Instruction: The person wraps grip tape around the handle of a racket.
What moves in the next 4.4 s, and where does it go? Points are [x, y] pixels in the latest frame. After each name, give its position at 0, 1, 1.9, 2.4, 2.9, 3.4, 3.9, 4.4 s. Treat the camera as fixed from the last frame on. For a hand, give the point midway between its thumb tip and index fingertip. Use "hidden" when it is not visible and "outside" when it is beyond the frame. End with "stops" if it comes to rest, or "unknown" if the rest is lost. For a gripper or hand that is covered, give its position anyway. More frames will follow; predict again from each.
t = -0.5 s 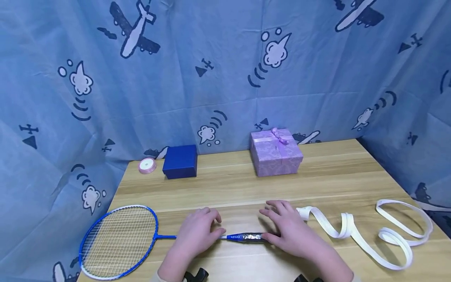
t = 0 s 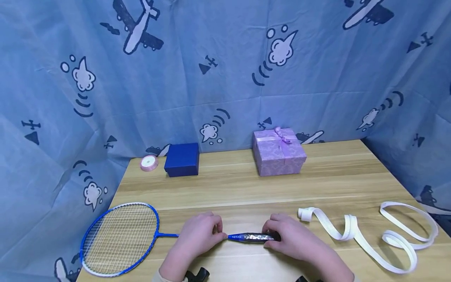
blue badminton racket: [173, 235] [171, 226] [170, 191] [186, 168] [185, 168] [186, 152] [189, 139] [199, 131]
left hand: [232, 236] [229, 234] [231, 210] [228, 206] [245, 202] [246, 193] [245, 186] [246, 180]
right hand: [271, 240] [268, 237] [268, 225] [270, 217] [266, 218] [261, 218] [255, 219] [255, 221]

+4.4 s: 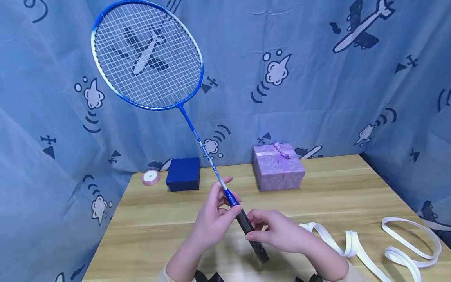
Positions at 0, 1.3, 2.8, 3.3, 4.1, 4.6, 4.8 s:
blue badminton racket: [200, 143] [221, 104] [219, 98] [220, 97] [226, 103] [233, 108] [236, 108]
white grip tape strip: [377, 271] [377, 271] [398, 256] [398, 255] [303, 236] [297, 229] [298, 229]
left hand: [245, 191] [248, 174] [245, 176] [246, 177] [250, 179] [253, 181] [254, 182]
right hand: [253, 232] [249, 210] [307, 225] [307, 225] [278, 195] [273, 186] [272, 184]

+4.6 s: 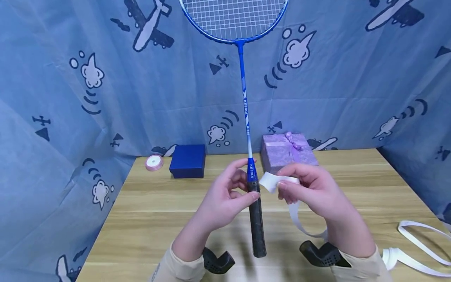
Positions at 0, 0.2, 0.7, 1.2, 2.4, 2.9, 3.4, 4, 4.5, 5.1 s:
blue badminton racket: [245, 94] [248, 94] [248, 92] [255, 94] [253, 93] [254, 93] [253, 93] [250, 91] [254, 94] [258, 95]
white grip tape strip: [314, 235] [315, 235] [315, 241] [312, 235] [310, 239] [310, 236] [310, 237] [311, 234] [311, 234] [300, 241]
right hand: [286, 184] [286, 182] [288, 186] [286, 189] [276, 182] [276, 187] [278, 180] [281, 175] [284, 182] [276, 184]

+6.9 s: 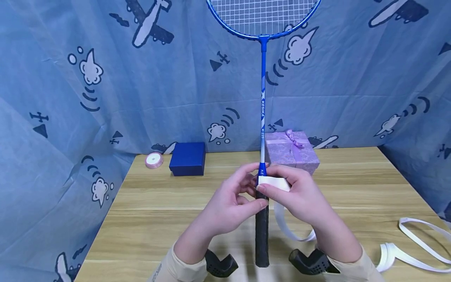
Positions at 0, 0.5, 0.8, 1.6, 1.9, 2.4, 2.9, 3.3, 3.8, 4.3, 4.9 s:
blue badminton racket: [263, 94] [275, 90] [271, 91] [280, 92] [282, 93] [279, 83] [275, 83] [267, 86] [272, 90] [268, 83] [269, 86]
white grip tape strip: [300, 240] [300, 236] [300, 236] [314, 233] [313, 231] [315, 232] [308, 230] [314, 230] stops
left hand: [273, 183] [275, 187] [275, 187] [276, 189] [277, 189] [279, 190] [280, 189] [276, 189] [281, 192] stops
right hand: [267, 182] [270, 176] [270, 177] [285, 184] [285, 183] [281, 183] [274, 181] [281, 185] [284, 183] [283, 182] [281, 187]

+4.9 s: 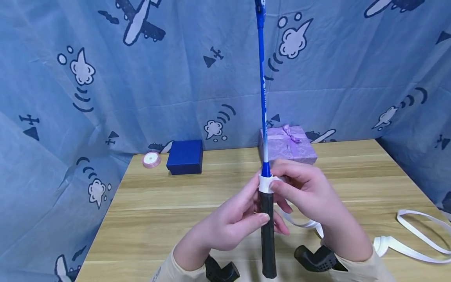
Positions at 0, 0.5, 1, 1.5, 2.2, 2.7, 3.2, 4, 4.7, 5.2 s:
blue badminton racket: [262, 82] [263, 85] [263, 83] [272, 83] [272, 79] [272, 76] [279, 76] [271, 77] [266, 77] [259, 76]
white grip tape strip: [311, 224] [309, 227] [304, 222] [312, 223] [312, 222] [309, 223] [293, 212] [313, 229] [313, 234] [309, 230]
left hand: [278, 191] [278, 187] [273, 190] [276, 191] [279, 188] [277, 184] [276, 193] [277, 194] [282, 200] [282, 198]
right hand: [277, 185] [273, 186] [271, 180] [282, 180] [278, 174] [274, 180] [271, 176] [284, 180] [276, 178] [271, 182]

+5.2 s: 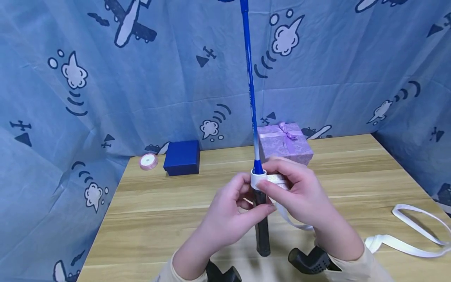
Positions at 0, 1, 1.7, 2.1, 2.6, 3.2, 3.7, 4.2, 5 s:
blue badminton racket: [250, 75] [247, 78] [250, 78] [249, 79] [240, 83] [235, 83] [238, 83] [233, 83] [239, 83]
left hand: [277, 196] [274, 196] [274, 192] [273, 189] [269, 182] stops
right hand: [265, 181] [273, 190] [273, 184] [269, 181] [265, 183] stops

